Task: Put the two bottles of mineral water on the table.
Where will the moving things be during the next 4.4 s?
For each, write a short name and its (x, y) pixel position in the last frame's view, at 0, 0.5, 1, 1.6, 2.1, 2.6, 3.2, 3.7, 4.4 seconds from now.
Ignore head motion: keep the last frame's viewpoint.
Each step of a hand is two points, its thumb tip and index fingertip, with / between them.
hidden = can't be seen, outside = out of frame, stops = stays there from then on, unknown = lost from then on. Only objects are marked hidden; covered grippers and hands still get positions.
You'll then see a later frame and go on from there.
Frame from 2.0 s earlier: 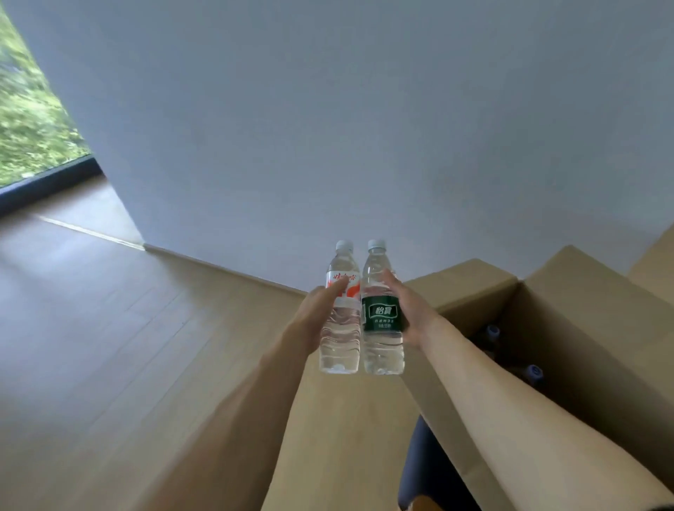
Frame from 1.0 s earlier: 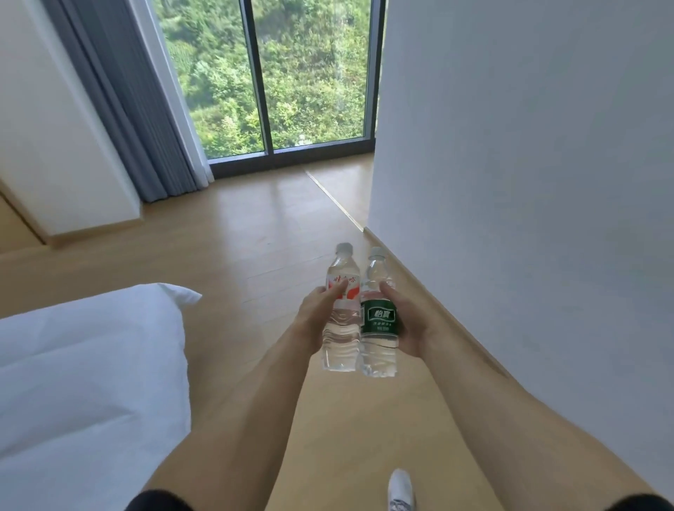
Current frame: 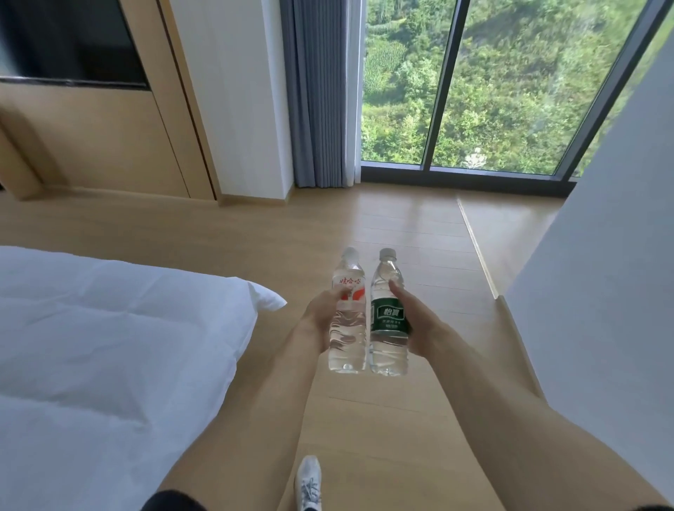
water bottle with red and white label: (349, 313) (324, 220) (316, 190) (308, 156) (274, 145) (227, 129) (173, 123) (139, 126) (71, 119)
water bottle with green label: (389, 314) (355, 225) (339, 189) (327, 159) (290, 144) (240, 128) (183, 120) (149, 121) (84, 117)
left hand: (356, 290)/(364, 298) (329, 201)/(331, 211) (321, 173)/(323, 185) (310, 142)/(308, 154) (275, 132)/(273, 142) (226, 118)/(226, 128) (171, 113)/(167, 122) (138, 116)/(134, 127) (71, 111)/(68, 120)
right hand: (383, 282)/(369, 302) (349, 201)/(344, 220) (334, 171)/(329, 186) (320, 144)/(319, 161) (283, 131)/(284, 145) (232, 116)/(233, 127) (174, 111)/(176, 123) (139, 112)/(141, 123) (72, 108)/(74, 119)

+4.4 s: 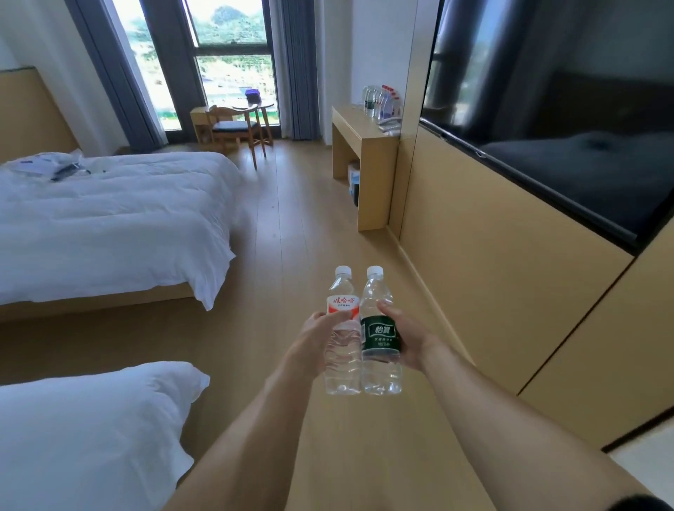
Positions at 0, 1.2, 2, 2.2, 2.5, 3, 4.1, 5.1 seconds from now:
water bottle with red and white label: (343, 332) (301, 191) (286, 150) (283, 143) (282, 132) (281, 123) (306, 100) (356, 98)
water bottle with green label: (379, 332) (325, 194) (301, 156) (297, 147) (293, 134) (291, 125) (314, 103) (360, 101)
left hand: (355, 318)/(344, 320) (309, 183)/(300, 189) (292, 142)/(287, 149) (289, 136)/(283, 141) (286, 126)/(282, 131) (285, 118)/(283, 123) (309, 95)/(308, 100) (355, 95)/(360, 98)
right hand: (369, 305)/(362, 319) (321, 180)/(320, 191) (300, 145)/(298, 156) (294, 137)/(293, 146) (291, 124)/(290, 134) (288, 118)/(291, 125) (312, 96)/(315, 103) (359, 97)/(364, 102)

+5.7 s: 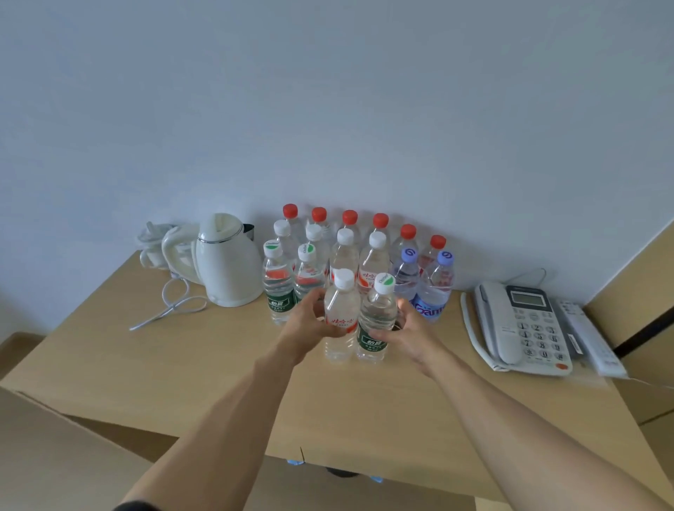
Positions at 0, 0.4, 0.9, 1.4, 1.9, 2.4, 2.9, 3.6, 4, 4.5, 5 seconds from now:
water bottle with red and white label: (341, 315) (337, 319) (337, 322) (341, 301) (340, 297) (340, 298) (341, 298) (340, 298) (340, 298) (340, 297) (342, 290)
water bottle with green label: (377, 319) (371, 319) (372, 320) (372, 320) (371, 318) (372, 300) (372, 296) (373, 297) (373, 297) (372, 297) (376, 310)
left hand: (347, 337)/(337, 299) (339, 340)/(333, 303) (343, 302)/(347, 272) (343, 273)/(345, 252) (343, 268)/(348, 247) (340, 270)/(348, 249) (342, 269)/(349, 247) (342, 270)/(350, 249) (343, 270)/(350, 250) (343, 270)/(352, 247) (356, 225)/(351, 222)
right hand: (367, 335)/(379, 302) (362, 336)/(373, 307) (367, 318)/(375, 290) (368, 322)/(377, 290) (368, 313)/(378, 286) (372, 292)/(376, 272) (370, 289)/(380, 269) (368, 289)/(379, 270) (367, 289)/(378, 270) (373, 293)/(382, 265) (403, 276)/(407, 263)

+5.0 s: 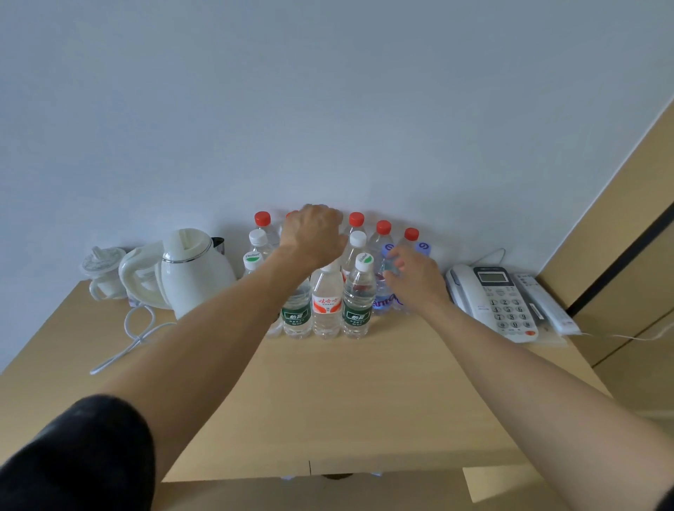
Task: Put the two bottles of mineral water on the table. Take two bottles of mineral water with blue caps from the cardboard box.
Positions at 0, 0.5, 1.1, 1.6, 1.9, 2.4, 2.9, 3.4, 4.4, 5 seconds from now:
left hand: (339, 227)/(333, 225) (457, 231)/(441, 225) outside outside outside outside outside outside outside outside
right hand: (390, 272)/(390, 259) (469, 263)/(478, 248) outside outside outside unknown

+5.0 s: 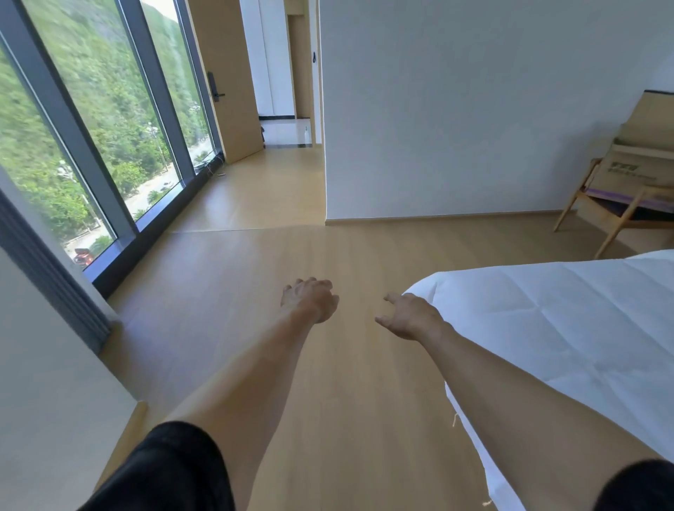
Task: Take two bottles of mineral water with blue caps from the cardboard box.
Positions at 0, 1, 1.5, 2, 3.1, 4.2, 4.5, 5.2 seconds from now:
left hand: (335, 293)/(329, 286) (368, 183)/(375, 180) (397, 154)/(397, 153) (439, 150)/(440, 149) (549, 137)/(553, 138) (663, 134)/(664, 136) outside (662, 136)/(659, 135)
right hand: (377, 315)/(387, 297) (395, 192)/(404, 190) (419, 166)/(427, 166) (453, 157)/(461, 158) (556, 145)/(568, 147) (668, 134)/outside outside outside

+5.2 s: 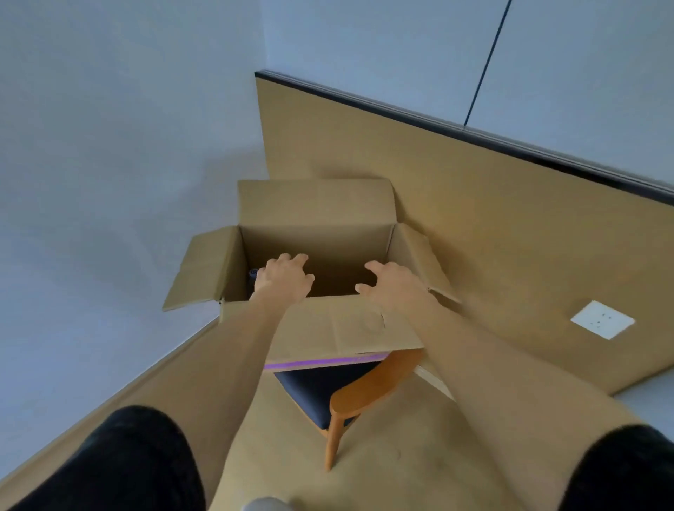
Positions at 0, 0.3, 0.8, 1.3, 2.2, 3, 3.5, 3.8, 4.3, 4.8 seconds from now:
blue-capped Ganten water bottle: (254, 279) (255, 279) (258, 278) (260, 278) (303, 282) (309, 296) (310, 277) (314, 259) (316, 251) (271, 257)
blue-capped Ganten water bottle: (290, 278) (290, 278) (290, 278) (290, 278) (324, 283) (331, 292) (337, 275) (342, 260) (345, 252) (301, 243)
left hand: (308, 272)/(303, 256) (282, 260)/(276, 247) (274, 268)/(269, 259) (267, 282)/(260, 271) (300, 282)/(300, 278) (305, 309)/(304, 293) (317, 276)/(312, 274) (324, 247)/(316, 260) (322, 239)/(318, 250) (275, 240)/(271, 254)
right hand: (358, 282)/(368, 262) (338, 264)/(346, 249) (327, 260)/(335, 249) (296, 282)/(295, 261) (328, 282)/(323, 274) (330, 303)/(331, 287) (337, 269)/(335, 268) (341, 246)/(336, 258) (339, 240)/(336, 254) (292, 231)/(284, 249)

